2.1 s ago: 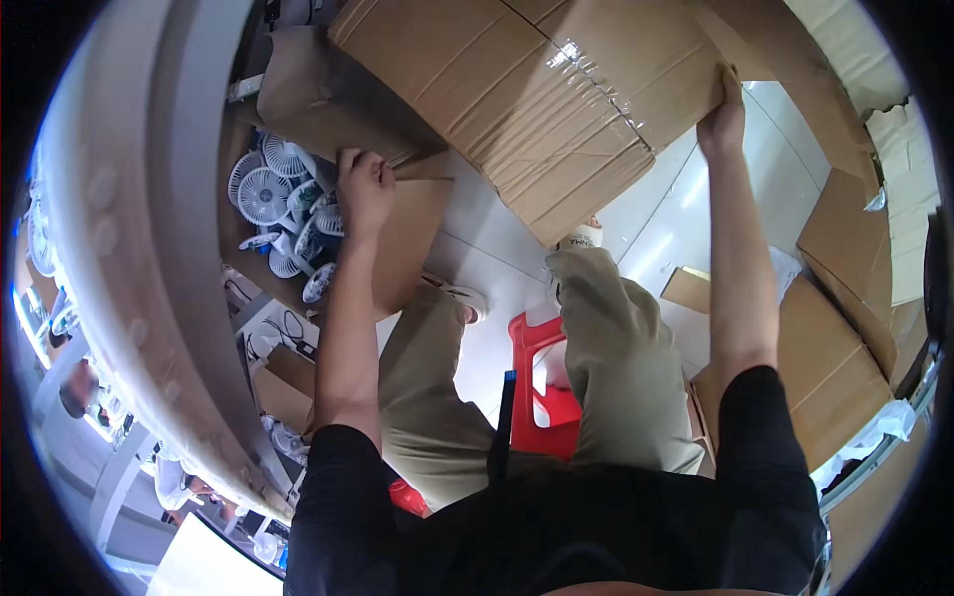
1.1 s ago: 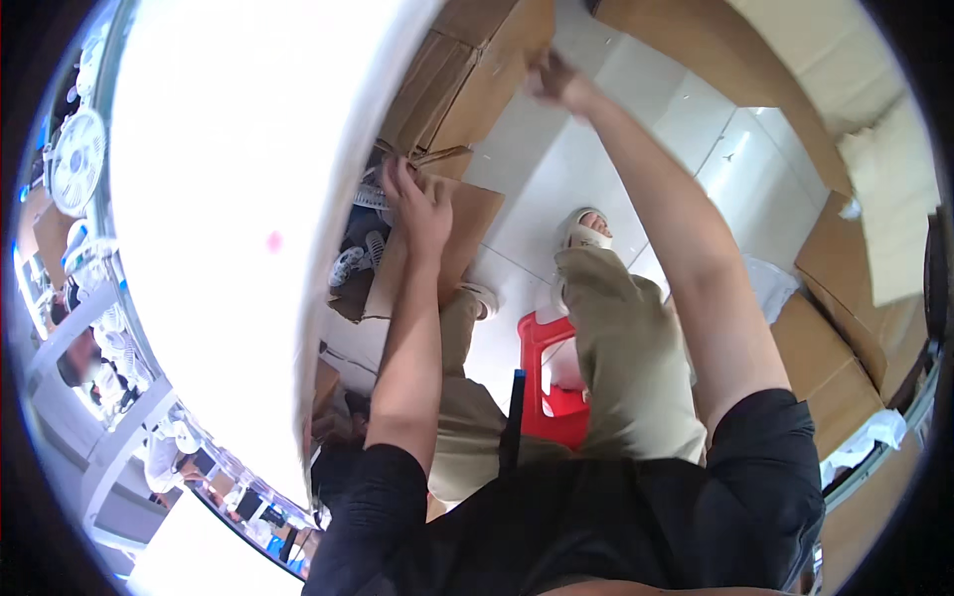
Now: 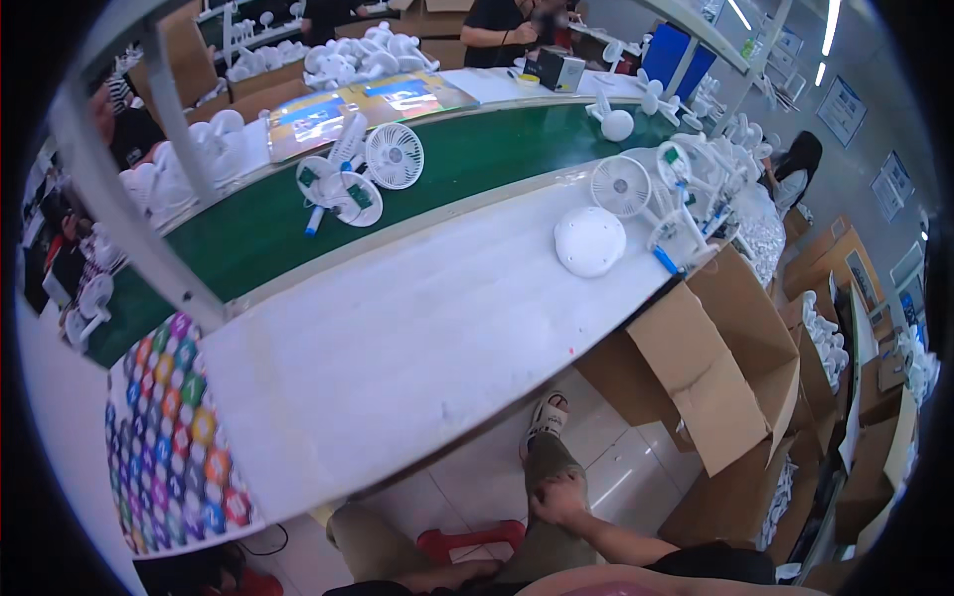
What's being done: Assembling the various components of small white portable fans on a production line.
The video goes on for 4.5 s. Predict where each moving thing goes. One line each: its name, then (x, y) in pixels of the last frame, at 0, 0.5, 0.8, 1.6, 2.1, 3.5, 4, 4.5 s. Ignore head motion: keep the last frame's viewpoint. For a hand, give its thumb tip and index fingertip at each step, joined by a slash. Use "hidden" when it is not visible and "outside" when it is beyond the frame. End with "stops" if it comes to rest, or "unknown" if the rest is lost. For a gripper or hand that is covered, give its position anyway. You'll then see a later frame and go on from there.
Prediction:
red plastic stool: (474, 545) (523, 476) (500, 460) (488, 441) stops
small white fan: (373, 176) (373, 176) (373, 176) (373, 176) (373, 176) (465, 216) (459, 222) (453, 216)
small white fan: (331, 164) (331, 164) (331, 164) (331, 164) (331, 164) (331, 164) (331, 164) (369, 153)
left hand: (500, 481)/(495, 474) (511, 460)/(503, 452) (497, 430)/(489, 417) unknown
right hand: (535, 496)/(541, 492) (529, 419)/(519, 398) (503, 429)/(492, 424) unknown

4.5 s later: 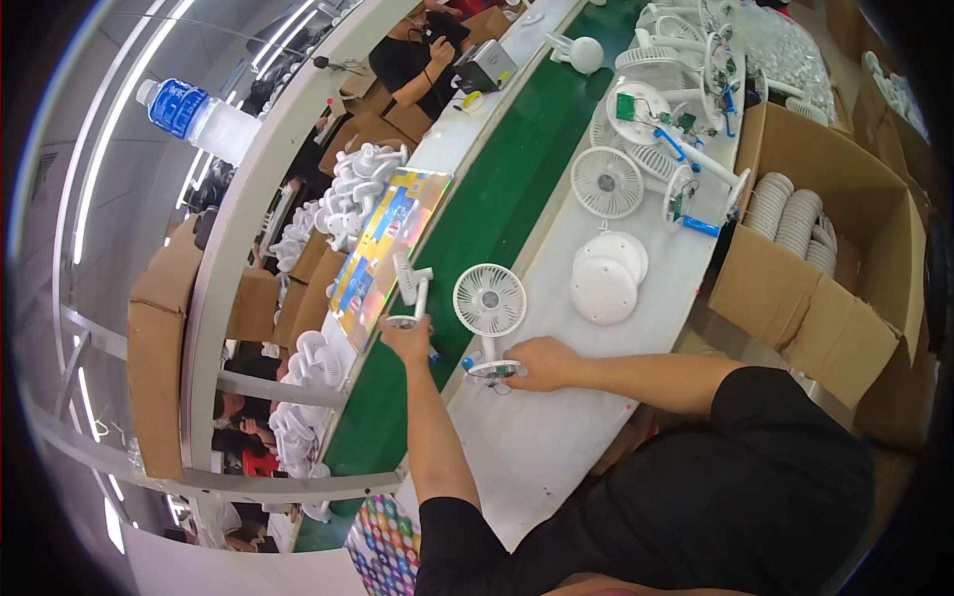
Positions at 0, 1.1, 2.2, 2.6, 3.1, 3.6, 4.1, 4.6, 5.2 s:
small white fan: (489, 331) (494, 335) (516, 418) (522, 427) (518, 430) (509, 396) (506, 406) (510, 403) (499, 397)
small white fan: (410, 298) (416, 486) stops
left hand: (424, 318)/(387, 316) (454, 499)/(409, 513) (520, 437)/(515, 426) (514, 437)/(508, 435) (505, 439)/(497, 431) (493, 422)/(486, 418) (500, 431)/(495, 428) (493, 421)/(489, 426) (492, 421)/(486, 430)
right hand: (509, 378)/(514, 366) (518, 366)/(511, 351) (528, 471)/(514, 466) (540, 435)/(512, 429) (505, 415)/(488, 414) (576, 416)/(562, 395) (540, 405)/(529, 395) (527, 385)/(521, 378) (545, 390)/(513, 381)

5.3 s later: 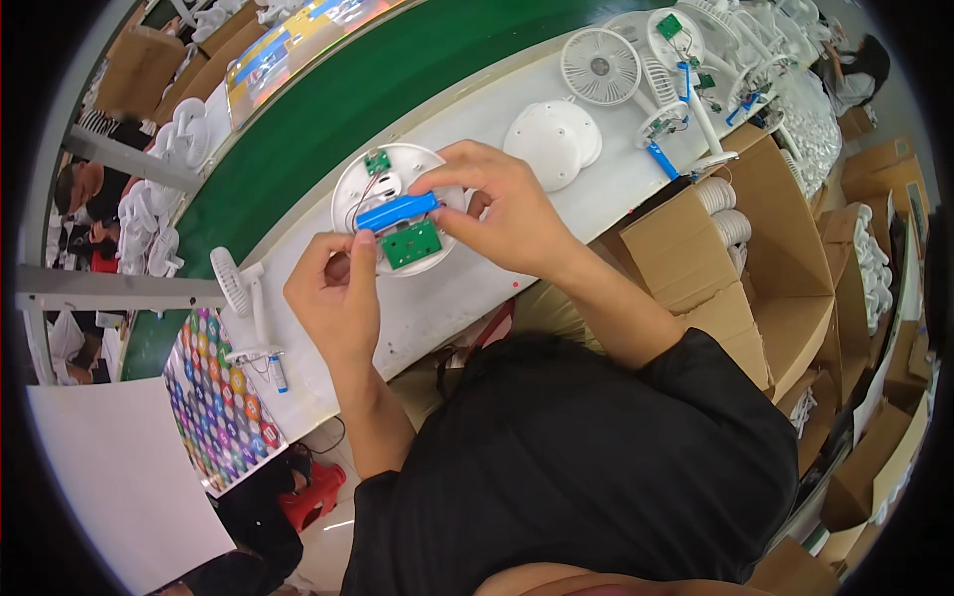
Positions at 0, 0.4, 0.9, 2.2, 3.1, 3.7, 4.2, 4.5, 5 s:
small white fan: (394, 209) (401, 213) (418, 233) (403, 274) (391, 266) (373, 269) (392, 295) (399, 302) (409, 303)
round white base cover: (547, 146) (538, 151) (513, 227) (439, 323) (422, 335) (349, 356) (353, 363) (366, 377) (361, 379)
left hand: (371, 237)/(358, 247) (368, 241)/(361, 234) (383, 271)/(369, 246) (411, 345)/(371, 303) (380, 336)/(395, 307) (256, 361)/(305, 334) (271, 343)/(316, 324) (281, 343)/(332, 343) (271, 339)/(326, 343)
right hand: (462, 205)/(431, 172) (562, 138)/(558, 108) (535, 216)/(529, 158) (443, 326)/(425, 279) (416, 340)/(393, 315) (400, 349)/(362, 298) (387, 374)/(344, 300) (398, 393)/(349, 315) (397, 401)/(346, 312)

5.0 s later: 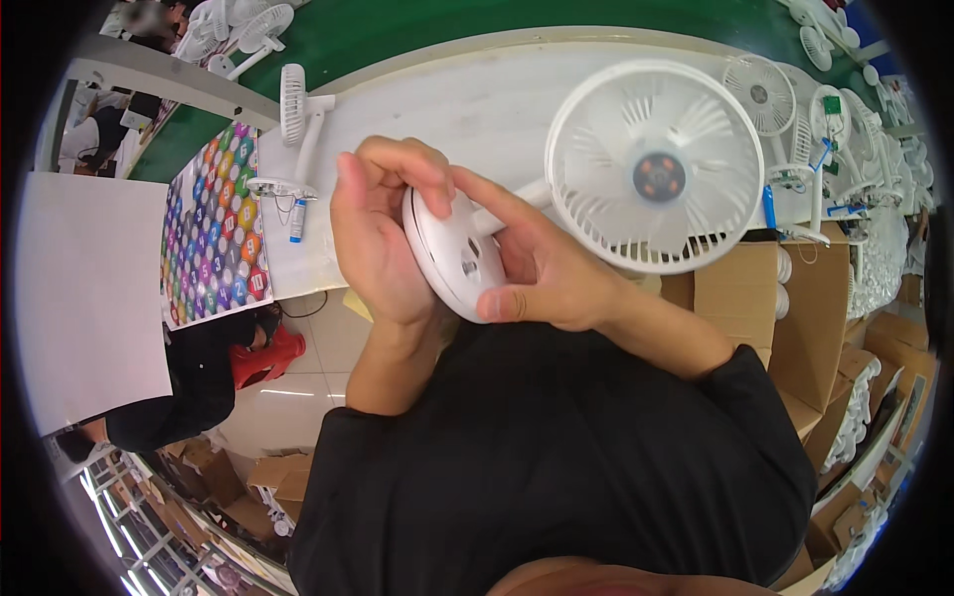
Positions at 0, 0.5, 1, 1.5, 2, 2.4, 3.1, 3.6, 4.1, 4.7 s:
small white fan: (552, 197) (557, 204) (563, 211) (529, 233) (532, 198) (560, 230) (505, 218) (524, 210) outside outside
small white fan: (298, 134) (298, 134) (298, 134) (298, 134) (298, 134) (298, 134) (298, 134) (298, 134) (298, 134) (319, 128)
round white base cover: (435, 259) (453, 288) (463, 310) (426, 316) (446, 264) (439, 323) (435, 330) (427, 292) (519, 15) outside
left hand: (352, 158)/(428, 194) (361, 200)/(464, 239) (353, 239)/(454, 269) (307, 235)/(423, 264) (389, 169)/(421, 200) (386, 295)/(431, 321) (390, 362)/(459, 260) (355, 206)/(398, 187) (288, 218)/(281, 200) (294, 179)/(272, 142)
right hand: (475, 305)/(443, 175) (483, 330)/(452, 168) (471, 340)/(433, 174) (458, 342)/(421, 185) (464, 282)/(442, 175) (455, 360)/(425, 197) (472, 367)/(428, 189) (462, 353)/(418, 254) (539, 23)/outside (481, 161)/(455, 102)

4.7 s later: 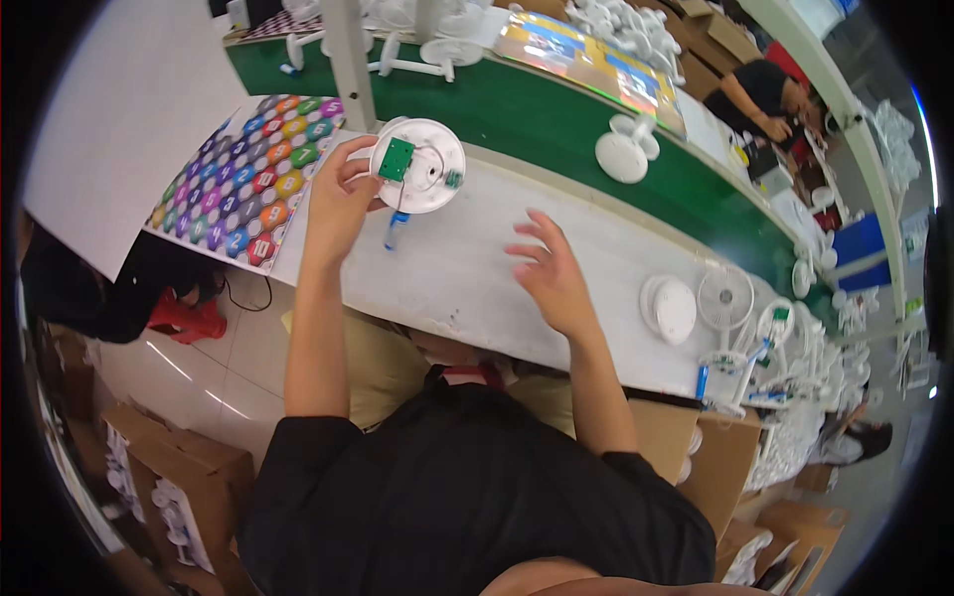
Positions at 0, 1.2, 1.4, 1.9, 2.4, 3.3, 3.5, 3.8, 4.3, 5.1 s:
small white fan: (416, 165) (514, 293) (512, 293) (511, 243) (524, 248) (477, 238) (477, 226) (502, 212) (521, 262) (535, 263)
round white base cover: (675, 310) (675, 310) (675, 310) (675, 310) (675, 310) (675, 310) (671, 307) (659, 309) (630, 349) (557, 285)
left hand: (378, 190)/(380, 148) (511, 280)/(510, 274) (492, 278)/(494, 270) (475, 242)/(481, 230) (480, 257)/(488, 245) (440, 228)/(450, 210) (437, 215)/(447, 191) (470, 204)/(466, 162) (488, 256)/(483, 208) (501, 296)/(496, 243)
right hand: (526, 268)/(531, 217) (538, 283)/(535, 261) (526, 272)/(527, 250) (562, 306)/(564, 283) (562, 296)/(564, 261) (652, 280)/(660, 261) (680, 308)/(696, 295) (663, 318)/(683, 290) (643, 357)/(661, 323) (581, 283)/(592, 247)

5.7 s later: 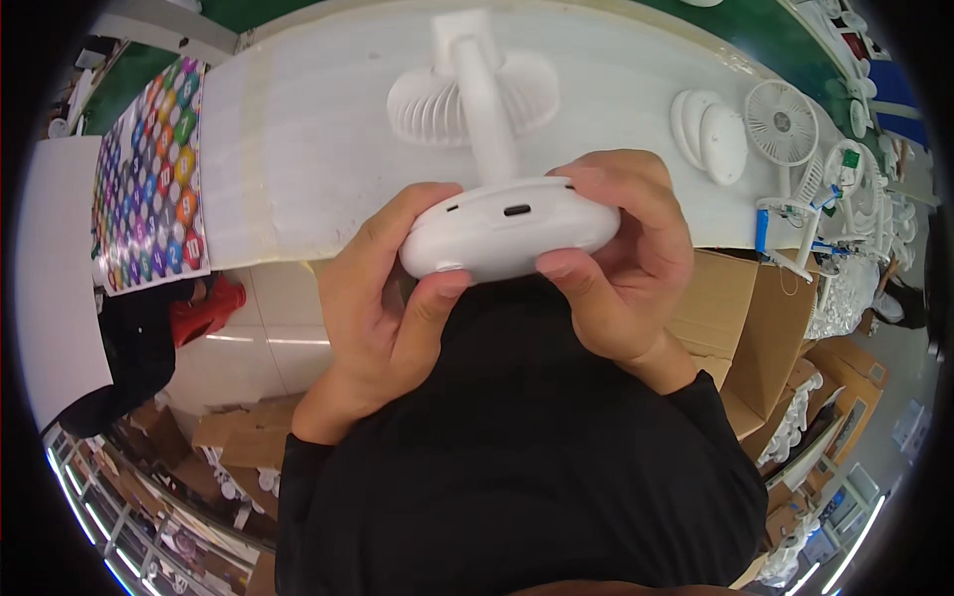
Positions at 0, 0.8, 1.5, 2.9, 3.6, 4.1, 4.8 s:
small white fan: (492, 149) (513, 128) (629, 211) (585, 267) (602, 295) (579, 225) (540, 260)
round white base cover: (510, 238) (515, 224) (468, 292) (428, 328) (450, 360) (431, 288) (399, 321)
left hand: (465, 270)/(440, 188) (442, 183)/(469, 185) (330, 307)/(477, 245) (301, 213)/(444, 235) (325, 297)/(460, 273) (347, 130)/(409, 138) (277, 252)/(382, 293)
right hand: (535, 255)/(552, 168) (522, 240)/(525, 181) (504, 299)/(460, 159) (456, 366)/(444, 143) (473, 365)/(468, 166) (462, 328)/(435, 149) (417, 366)/(393, 193)

